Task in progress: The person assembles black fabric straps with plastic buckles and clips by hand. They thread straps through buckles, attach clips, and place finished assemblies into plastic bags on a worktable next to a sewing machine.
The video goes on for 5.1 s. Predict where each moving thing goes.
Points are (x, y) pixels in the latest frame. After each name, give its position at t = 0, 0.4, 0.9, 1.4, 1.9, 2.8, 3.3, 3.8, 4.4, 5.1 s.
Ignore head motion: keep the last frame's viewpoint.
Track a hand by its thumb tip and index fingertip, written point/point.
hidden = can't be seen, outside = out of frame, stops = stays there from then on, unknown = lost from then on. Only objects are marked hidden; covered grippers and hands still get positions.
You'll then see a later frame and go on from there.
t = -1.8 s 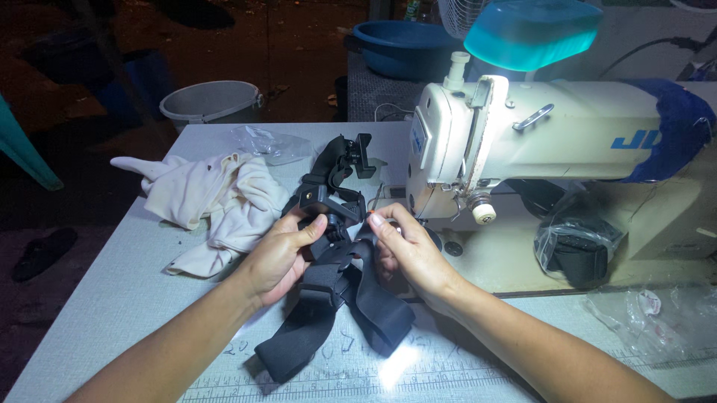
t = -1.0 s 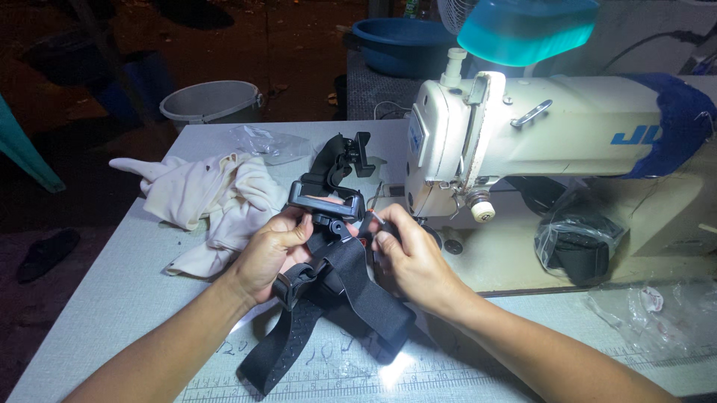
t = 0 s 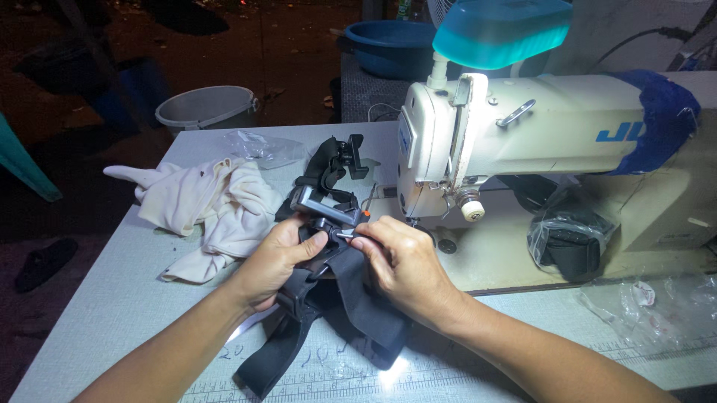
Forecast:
left hand: (326, 235)/(339, 222) (329, 241)/(334, 219) (330, 243)/(333, 223) (330, 240)/(333, 225) (317, 235)/(324, 213) stops
right hand: (356, 243)/(357, 233) (352, 250)/(353, 242) (348, 256)/(355, 248) (343, 243)/(349, 244) (354, 245)/(360, 225) (362, 237)/(364, 218) (358, 253)/(361, 219) (358, 238)/(359, 211) (354, 249)/(360, 213) (362, 246)/(354, 218)

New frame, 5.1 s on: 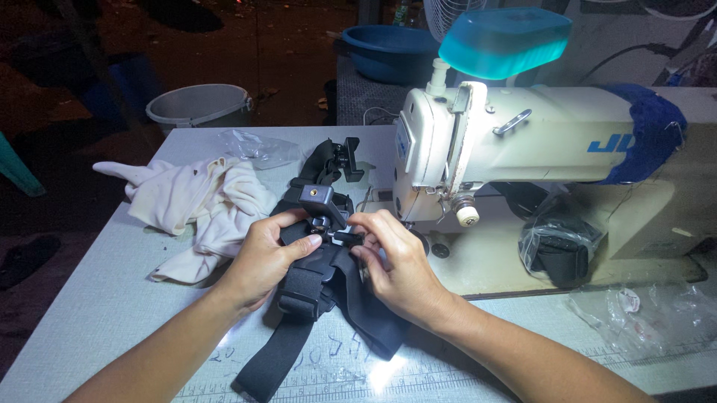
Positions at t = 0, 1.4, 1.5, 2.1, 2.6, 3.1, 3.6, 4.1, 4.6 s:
right hand: (357, 249)/(350, 222) (350, 249)/(353, 236) (349, 244)/(353, 241) (351, 245)/(356, 239) (353, 245)/(354, 226) (353, 247)/(354, 230) (351, 249)/(352, 234) (367, 255)/(347, 232) (351, 261)/(352, 228)

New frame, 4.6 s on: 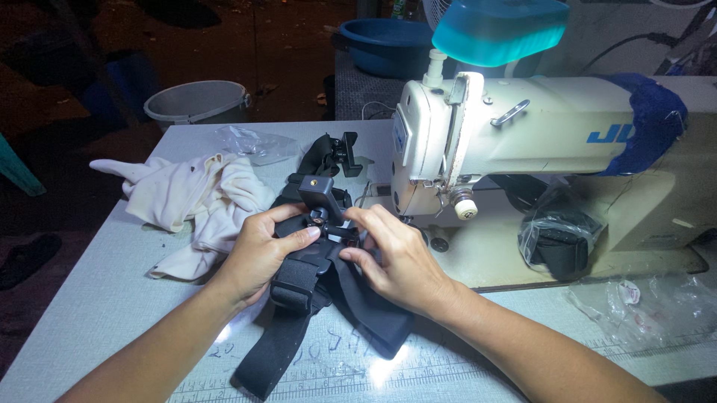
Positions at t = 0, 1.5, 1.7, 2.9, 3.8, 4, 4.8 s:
right hand: (348, 255)/(350, 222) (350, 239)/(354, 228) (351, 245)/(351, 219) (348, 241)/(354, 234) (349, 256)/(350, 227) (353, 243)/(349, 224) (358, 248)/(351, 230)

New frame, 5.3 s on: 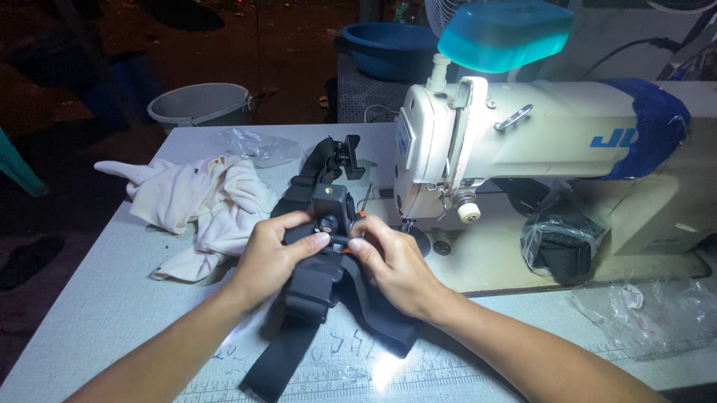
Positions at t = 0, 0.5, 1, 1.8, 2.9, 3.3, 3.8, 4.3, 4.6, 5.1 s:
black strap harness with phone clamp: (325, 262) (334, 269) (326, 265) (339, 271) (340, 273) (323, 262) (323, 258) (323, 262) (322, 263) (309, 262)
left hand: (325, 238)/(331, 223) (335, 248)/(335, 226) (326, 240)/(344, 235) (334, 257)/(348, 218) (335, 264)/(354, 229) (314, 246)/(336, 213) (317, 239)/(321, 219) (316, 244)/(321, 221) (317, 244)/(322, 223) (291, 233)/(311, 222)
right hand: (360, 249)/(361, 246) (363, 237)/(365, 245) (358, 243)/(359, 229) (357, 245)/(354, 257) (358, 256)/(343, 255) (370, 217)/(357, 227) (351, 247)/(337, 224) (347, 258)/(344, 230) (340, 259)/(342, 229) (366, 228)/(364, 210)

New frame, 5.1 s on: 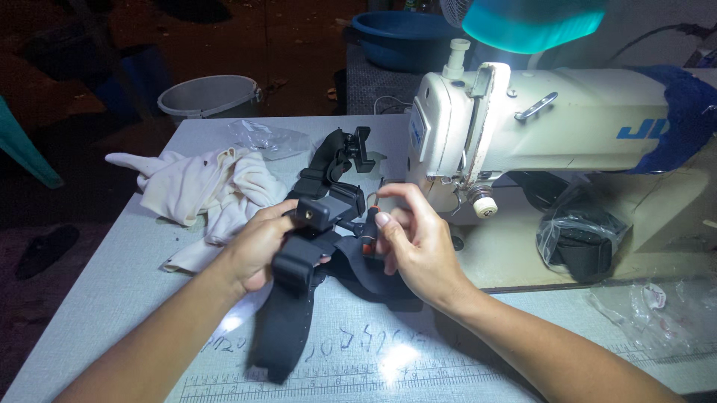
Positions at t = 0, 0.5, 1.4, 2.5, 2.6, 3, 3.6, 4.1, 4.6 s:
black strap harness with phone clamp: (319, 251) (333, 251) (340, 265) (338, 267) (330, 265) (328, 251) (310, 242) (303, 238) (314, 232)
left hand: (301, 221)/(321, 210) (317, 240)/(323, 173) (337, 248)/(341, 206) (338, 243)/(334, 230) (318, 222)/(311, 229) (318, 264)/(324, 191) (251, 163)/(241, 143) (304, 202)/(321, 211) (333, 237)/(334, 221)
right hand: (378, 217)/(376, 198) (354, 236)/(365, 216) (361, 227)/(346, 235) (358, 229)/(340, 242) (374, 220)/(350, 226) (354, 241)/(355, 218) (354, 241)/(344, 225) (366, 229)/(358, 215) (345, 250)/(355, 226)

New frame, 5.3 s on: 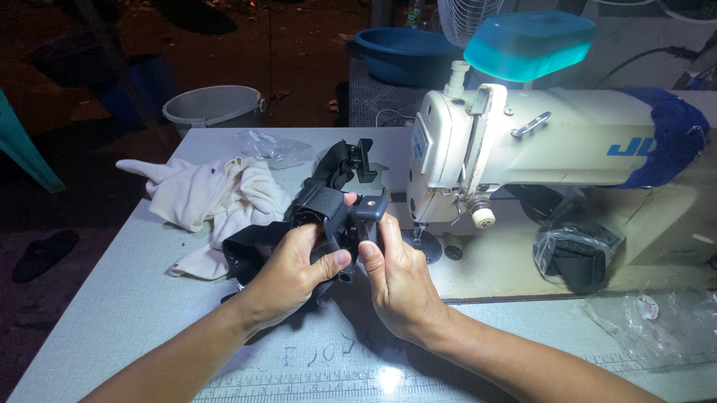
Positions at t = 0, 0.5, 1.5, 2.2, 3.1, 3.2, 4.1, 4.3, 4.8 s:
black strap harness with phone clamp: (328, 232) (321, 228) (327, 228) (316, 258) (321, 262) (321, 259) (336, 295) (339, 289) (315, 268)
black thumbscrew with metal shaft: (346, 272) hidden hidden hidden (356, 232) (361, 231) hidden hidden hidden
left hand: (352, 254)/(356, 208) (341, 239)/(352, 205) (327, 220)/(322, 235) (346, 291)/(341, 238) (326, 240)/(325, 226) (327, 244)/(327, 216) (371, 284)/(371, 269) (378, 291)/(373, 273) (331, 238)/(327, 232)
right hand: (364, 241)/(368, 214) (354, 242)/(357, 205) (348, 246)/(361, 202) (349, 258)/(345, 224) (363, 236)/(367, 215) (359, 250)/(361, 221) (370, 250)/(376, 241) (368, 252)/(374, 240) (367, 242)/(364, 205)

